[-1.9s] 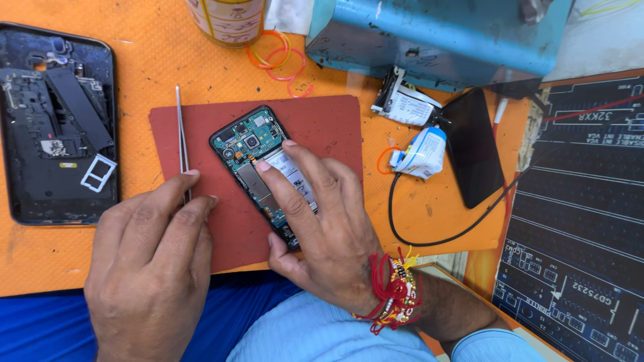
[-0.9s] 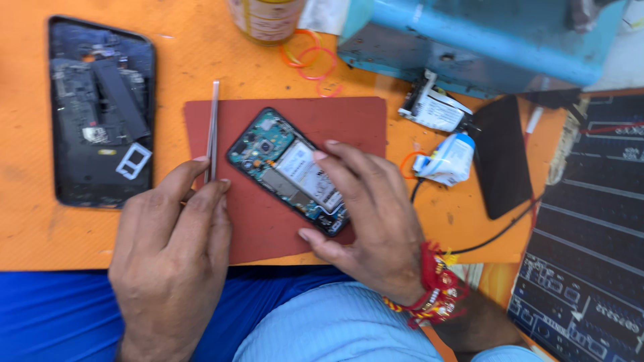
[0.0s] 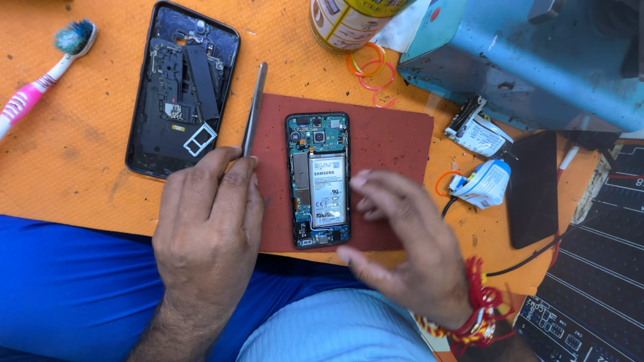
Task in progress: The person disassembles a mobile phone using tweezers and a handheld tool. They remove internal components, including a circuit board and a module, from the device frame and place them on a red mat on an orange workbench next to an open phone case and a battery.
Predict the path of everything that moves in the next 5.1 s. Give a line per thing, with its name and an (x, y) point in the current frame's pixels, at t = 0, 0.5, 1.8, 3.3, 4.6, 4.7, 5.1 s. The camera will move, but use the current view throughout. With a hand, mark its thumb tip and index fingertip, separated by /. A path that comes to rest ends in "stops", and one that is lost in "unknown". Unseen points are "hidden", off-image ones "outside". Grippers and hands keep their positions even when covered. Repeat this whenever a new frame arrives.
opened phone with exposed battery and circuit board: (319, 181) (314, 178) (331, 166) (331, 165) (330, 164) (331, 164) (335, 161)
silver tweezers: (252, 126) (240, 125) (238, 133) stops
left hand: (252, 175)/(246, 154) (259, 191)/(255, 171) (257, 187)/(226, 143) (338, 239)/(351, 203) (171, 156)/(116, 119) (170, 161)/(104, 117) (194, 165)/(147, 159)
right hand: (340, 252)/(358, 181) (303, 230)/(337, 141) (360, 244)/(392, 157) (371, 209)/(389, 148) (374, 202)/(394, 145) stops

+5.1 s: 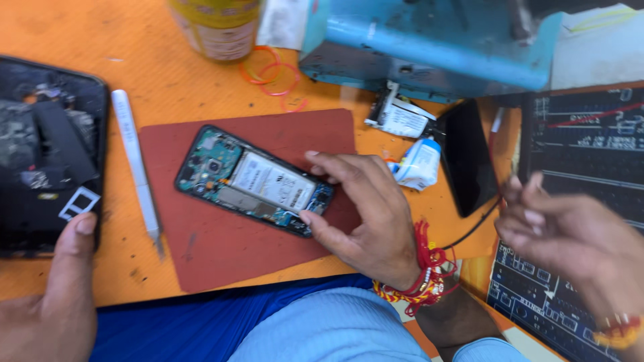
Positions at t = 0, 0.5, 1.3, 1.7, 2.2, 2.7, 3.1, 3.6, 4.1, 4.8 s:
left hand: (111, 214)/(51, 222) (77, 233)/(69, 300) (113, 229)/outside (27, 194)/(6, 155) (75, 205)/(14, 102) (75, 208)/(4, 114) (76, 214)/outside (72, 217)/outside (78, 225)/outside (57, 200)/outside
right hand: (306, 216)/(313, 154) (311, 218)/(321, 154) (305, 222)/(307, 157) (292, 249)/(298, 163) (294, 239)/(293, 162) (299, 233)/(287, 158) (316, 226)/(290, 149) (295, 241)/(272, 150) (282, 218)/(266, 129) (276, 229)/(257, 146)

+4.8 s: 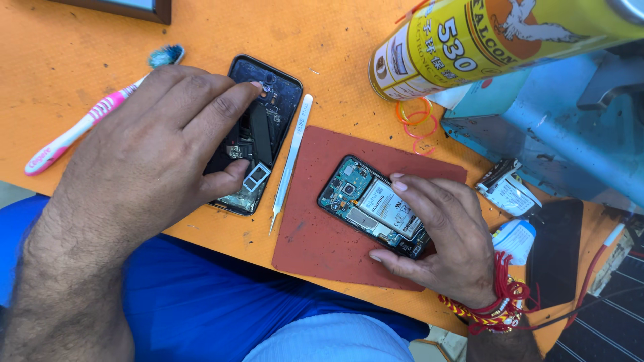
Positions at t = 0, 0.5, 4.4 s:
opened phone with exposed battery and circuit board: (376, 208) (380, 208) (402, 204)
left hand: (241, 168)/(244, 87) (238, 175)/(249, 97) (201, 89)/(231, 17)
right hand: (374, 253)/(401, 180) (376, 254)/(403, 183) outside

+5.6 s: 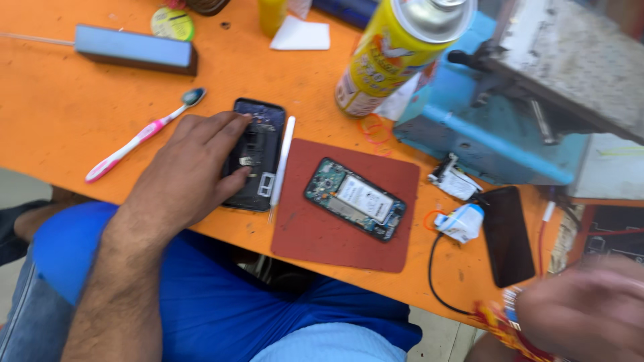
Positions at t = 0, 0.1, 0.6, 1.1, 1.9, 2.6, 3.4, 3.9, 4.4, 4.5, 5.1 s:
opened phone with exposed battery and circuit board: (355, 199) (355, 199) (339, 193) (337, 193) (333, 195) (333, 196) (332, 198) (339, 199) (354, 202) stops
black midframe cover with wireless charging coil: (252, 149) (252, 149) (252, 149) (252, 149) (252, 149) (252, 149) (224, 150) (228, 148) (293, 164) (292, 160) (301, 131)
left hand: (243, 175)/(243, 116) (246, 178)/(241, 119) (236, 195)/(227, 134) (229, 192)/(228, 153) (234, 187)/(231, 155) (235, 198)/(231, 124) (226, 168)/(234, 114) (228, 149)/(241, 106) (288, 171)/(310, 128) (290, 170)/(308, 124) (282, 162)/(292, 129)
right hand: (549, 225)/(592, 218) (419, 225)/(445, 202) (326, 215)/(328, 173) (329, 222)/(331, 163) (329, 221)/(329, 163) (330, 224)/(330, 163) (331, 224)/(330, 164) (338, 227)/(333, 164) (355, 234)/(347, 168) (355, 234)/(347, 168) (369, 245)/(355, 169)

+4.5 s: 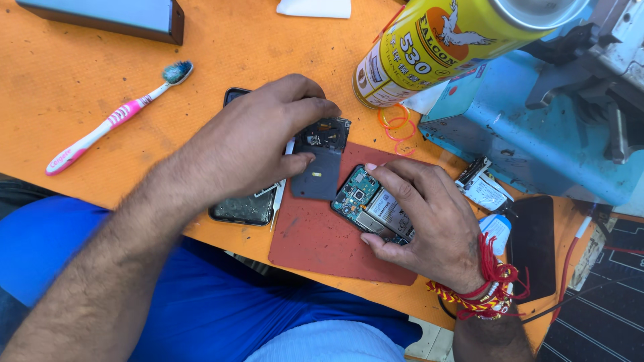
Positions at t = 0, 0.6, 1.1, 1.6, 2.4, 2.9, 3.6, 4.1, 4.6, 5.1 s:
opened phone with exposed battery and circuit board: (380, 208) (382, 208) (389, 212) (390, 219) (390, 219) (390, 219) (390, 219) (390, 227) (381, 230) (382, 228)
black midframe cover with wireless charging coil: (320, 158) (334, 159) stops
small black L-shaped speaker module: hidden (316, 133) (370, 142) (397, 168) (398, 169) (398, 167) (376, 163) (382, 192) (384, 223) (389, 256)
left hand: (308, 163)/(335, 113) (302, 154)/(318, 118) (348, 150)/(363, 123) (371, 173)/(382, 160) (371, 174)/(380, 165) (372, 172)/(382, 160) (356, 170)/(360, 156) (358, 201)/(363, 191) (366, 229)/(380, 204) (382, 261)/(402, 228)
right hand: (370, 239)/(374, 169) (382, 251)/(382, 170) (389, 202)/(400, 179) (403, 181)/(401, 160) (395, 177)/(399, 169) (393, 178)/(397, 165) (410, 229)/(437, 186) (422, 273)/(447, 215) (415, 272)/(434, 215) (397, 283)/(400, 267)

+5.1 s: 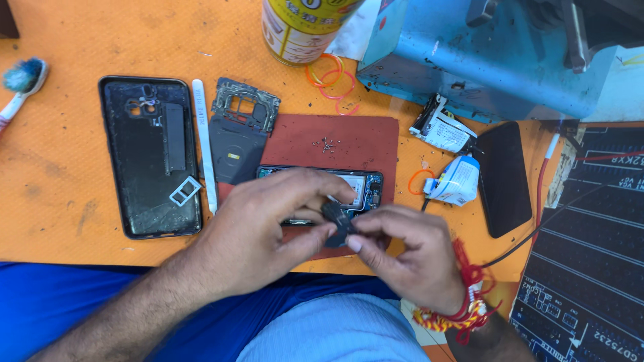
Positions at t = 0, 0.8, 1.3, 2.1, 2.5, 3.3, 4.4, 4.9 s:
small black L-shaped speaker module: (338, 221) (369, 196) (369, 197) (371, 199) (371, 201) (368, 200) (368, 200) (369, 194)
left hand: (327, 231)/(341, 191) (341, 244)/(358, 217) (341, 251)/(356, 220) (338, 254)/(352, 218) (334, 243)/(347, 212) (320, 234)/(337, 210) (311, 204)/(316, 185) (118, 150)/(106, 115)
right hand: (356, 244)/(357, 227) (395, 222)/(399, 204) (380, 211)/(390, 185) (374, 207)/(377, 182) (369, 202)/(379, 183) (362, 220)/(376, 182) (360, 221)/(374, 180) (369, 215)/(388, 171)

